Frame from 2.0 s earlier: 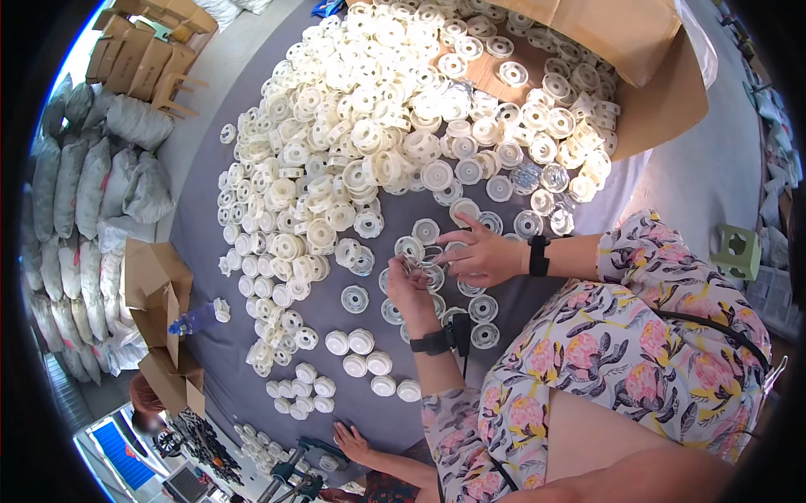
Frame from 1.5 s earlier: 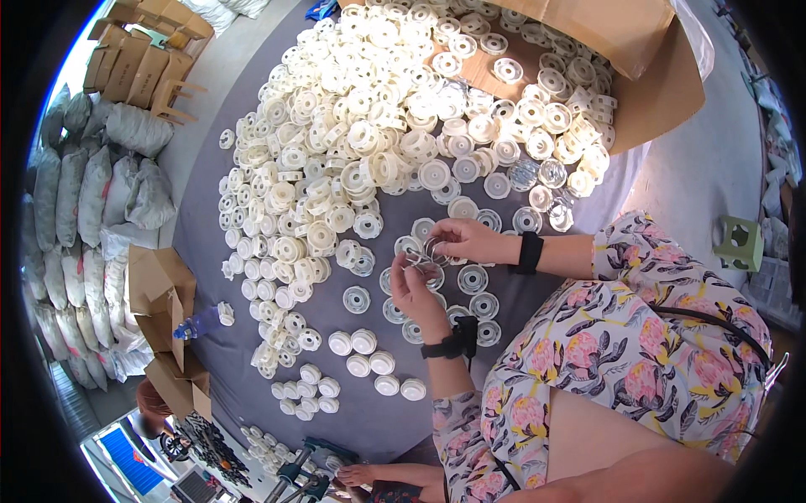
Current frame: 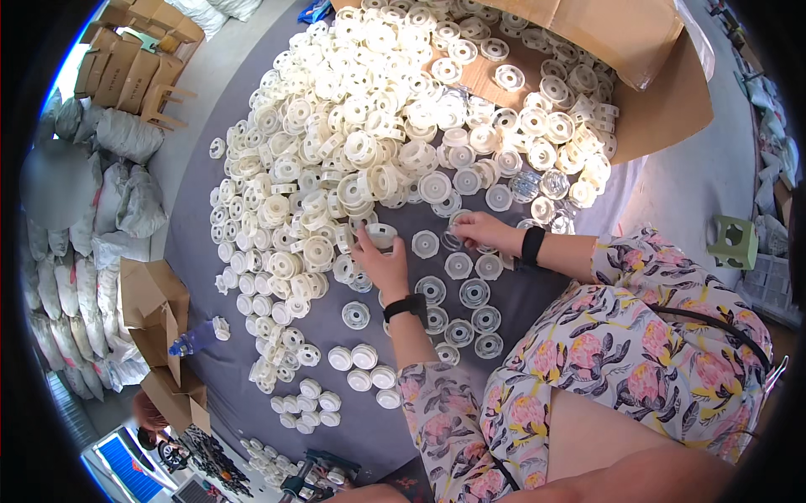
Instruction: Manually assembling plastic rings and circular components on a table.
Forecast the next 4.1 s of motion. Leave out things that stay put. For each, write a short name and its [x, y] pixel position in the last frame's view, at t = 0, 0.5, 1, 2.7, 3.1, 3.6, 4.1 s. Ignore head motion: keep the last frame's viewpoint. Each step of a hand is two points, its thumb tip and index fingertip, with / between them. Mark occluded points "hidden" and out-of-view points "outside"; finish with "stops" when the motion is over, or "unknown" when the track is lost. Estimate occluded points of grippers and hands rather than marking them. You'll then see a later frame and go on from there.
white plastic wheel base: [379, 236] [448, 275] [435, 334] hidden hidden hidden hidden
white plastic cap: [426, 244] [426, 244] [426, 244] [426, 244] [416, 245] [385, 296] [386, 273]
white plastic cap: [458, 265] [458, 265] [458, 265] [429, 288] stops
metal spring ring: [453, 236] [450, 254] hidden hidden hidden hidden hidden
left hand: [394, 240]/[362, 226] [464, 279]/[431, 265] [452, 327]/[415, 326] [440, 292]/[418, 284] [444, 292]/[424, 281] [403, 282]/[374, 279] [413, 283]/[389, 272]
right hand: [450, 233]/[451, 234] [453, 260]/[453, 255] [486, 293]/[480, 288] [444, 262]/[435, 251] [433, 254]/[414, 243] [419, 275]/[421, 280] [485, 220]/[480, 226]

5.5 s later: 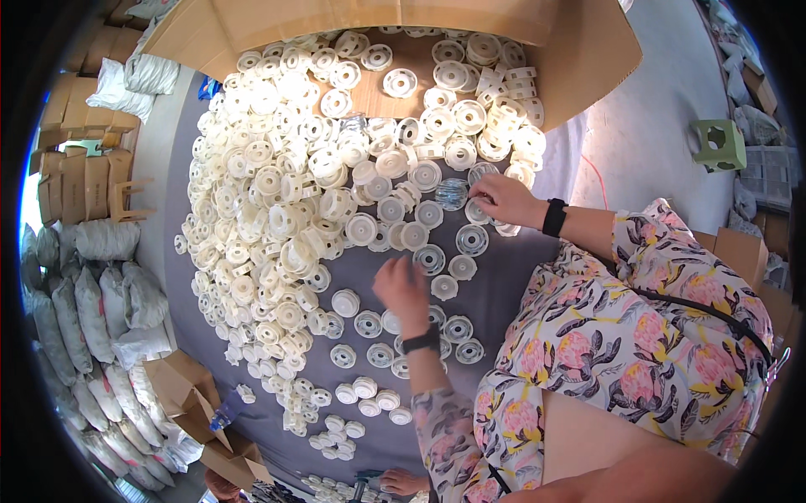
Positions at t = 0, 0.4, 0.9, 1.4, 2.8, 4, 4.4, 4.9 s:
white plastic cap: [428, 214] [436, 231] [378, 326] [366, 325] stops
white plastic cap: [414, 235] [414, 235] [414, 235] [422, 226] [345, 338] stops
white plastic cap: [398, 235] [398, 235] [398, 235] [398, 235] [398, 235] [350, 337] [345, 356] [343, 358]
left hand: [413, 267]/[399, 258] [434, 245]/[426, 238] [399, 328]/[370, 327] [382, 329]/[367, 325] [358, 337]/[341, 334] [366, 336]/[346, 337] [352, 351]/[330, 352] [455, 270]/[420, 257]
right hand: [478, 202]/[475, 197] [456, 231]/[449, 217] [421, 311]/[420, 302] [437, 236]/[424, 223] [414, 287]/[416, 286] [396, 301]/[399, 290] [418, 262]/[421, 262] [471, 243]/[454, 230]

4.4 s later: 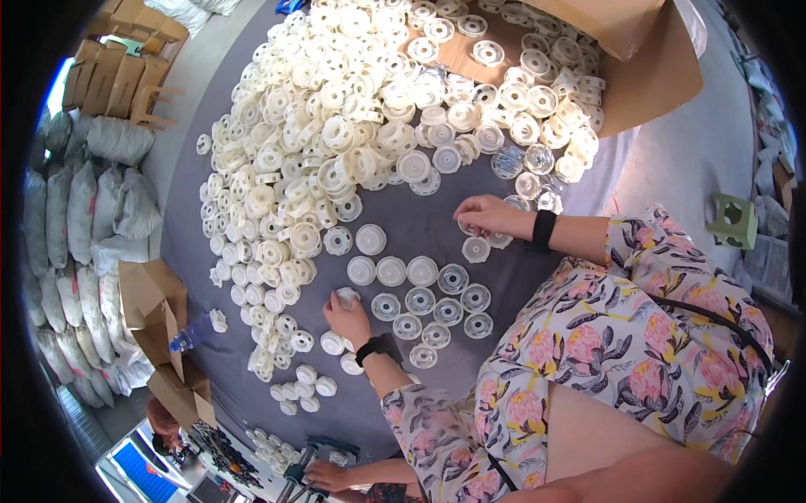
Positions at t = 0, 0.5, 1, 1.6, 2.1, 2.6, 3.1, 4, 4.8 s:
white plastic cap: [475, 249] [475, 249] [474, 250] [380, 307] [376, 312] [387, 300] stops
white plastic cap: [499, 238] [499, 238] [499, 238] [493, 240] [494, 235] [496, 233] [502, 240] [473, 223] [472, 216]
left hand: [353, 296]/[330, 292] [489, 238]/[461, 215] [486, 258]/[465, 232] [387, 307]/[367, 309] [383, 312]/[364, 316] [427, 288]/[413, 283] [499, 256]/[489, 241] [475, 237]/[460, 218] [500, 220]/[488, 200]
right hand: [460, 217]/[460, 220] [510, 218]/[499, 201] [518, 221]/[497, 197] [493, 253]/[480, 235] [505, 243]/[495, 232] [514, 236]/[506, 227] [508, 236]/[501, 224] [479, 228]/[468, 225] [543, 185]/[534, 185]

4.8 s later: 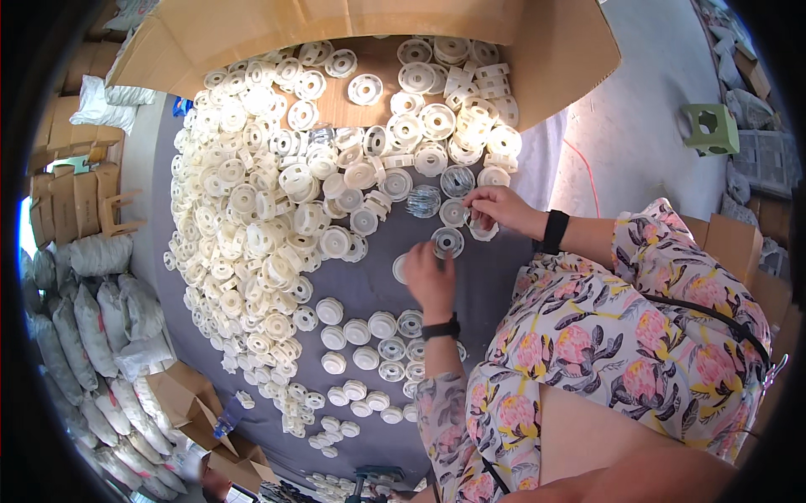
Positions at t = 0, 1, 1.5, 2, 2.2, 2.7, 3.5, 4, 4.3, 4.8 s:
white plastic cap: [455, 213] [433, 311] [441, 301] [439, 336] [398, 351] [388, 351] stops
white plastic cap: [484, 226] [484, 226] [484, 226] [484, 226] [484, 226] [474, 221] [484, 230] [466, 255] [432, 266] [442, 252]
bunch of metal springs: hidden hidden hidden hidden hidden [481, 194] [483, 219] [477, 241] [473, 240] [500, 239]
left hand: [442, 253]/[421, 241] [446, 317]/[425, 310] [454, 300]/[431, 290] [449, 336]/[423, 329] [414, 344]/[388, 346] [456, 296]/[436, 289] [489, 243]/[472, 230] [481, 258]/[447, 253] [450, 268]/[415, 270] [458, 263]/[431, 255]
right hand: [473, 204]/[464, 207] [452, 289]/[444, 283] [449, 287]/[441, 278] [439, 325]/[439, 321] [435, 320]/[434, 316] [488, 227]/[476, 210] [480, 213]/[471, 217] [469, 239]/[465, 245] [465, 240]/[463, 247] [504, 246]/[501, 246]

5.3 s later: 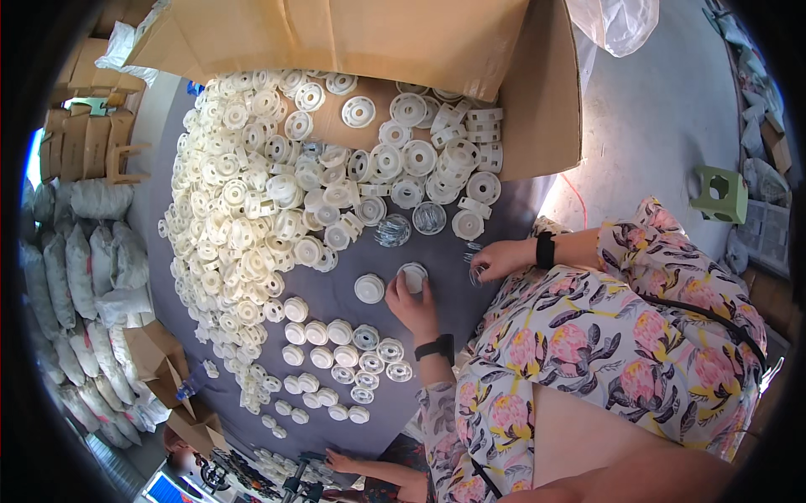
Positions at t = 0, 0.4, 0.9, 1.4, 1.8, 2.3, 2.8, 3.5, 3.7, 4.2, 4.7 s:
white plastic cap: [467, 224] [464, 228] [431, 265] [398, 345] [357, 378] [348, 379] [344, 389] [334, 400] stops
white plastic cap: hidden hidden [439, 255] [399, 350] [369, 390] [367, 386] [370, 379] [371, 410] [364, 407] [354, 415] [354, 415]
bunch of metal springs: [476, 272] [485, 268] [461, 267] [425, 339] [402, 374] [402, 372] [404, 367] [406, 387] [403, 380] [395, 368] [436, 302]
left hand: [424, 283]/[399, 274] [473, 242]/[455, 222] [452, 264]/[432, 256] [401, 348]/[394, 335] [360, 387]/[353, 377] [360, 372]/[340, 372] [353, 383]/[339, 384] [403, 396]/[382, 387] [383, 394]/[361, 397] [404, 376]/[388, 366] [445, 311]/[422, 298]
right hand: [480, 280]/[478, 275] [490, 278]/[484, 272] [459, 264]/[440, 260] [417, 328]/[412, 327] [393, 369]/[392, 367] [392, 363]/[392, 361] [394, 361]/[392, 357] [395, 380]/[395, 381] [391, 373]/[391, 374] [390, 350]/[388, 356] [436, 285]/[431, 292]

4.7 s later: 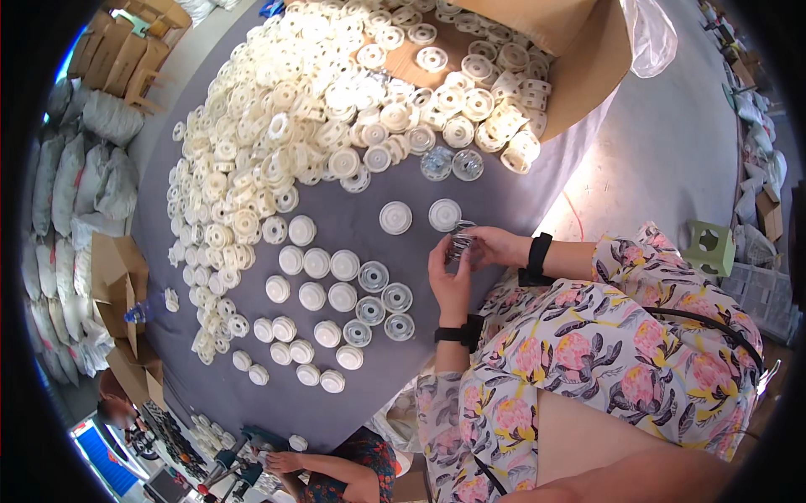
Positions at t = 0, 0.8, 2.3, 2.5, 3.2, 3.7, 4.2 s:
white plastic cap: hidden [366, 182] [339, 331] [338, 345] stops
white plastic cap: hidden hidden [387, 174] [387, 174] [420, 301] [353, 333] [347, 327]
bunch of metal springs: [462, 244] [496, 231] [490, 235] [483, 240] stops
left hand: [472, 253]/[450, 235] [380, 191]/[369, 172] [343, 323]/[323, 320] [388, 224]/[371, 210] [430, 301]/[404, 292] [368, 327]/[343, 331] [366, 281]/[347, 275]
right hand: [464, 231]/[456, 238] [491, 218]/[488, 224] [476, 225]/[471, 234] [478, 226]/[475, 235] stops

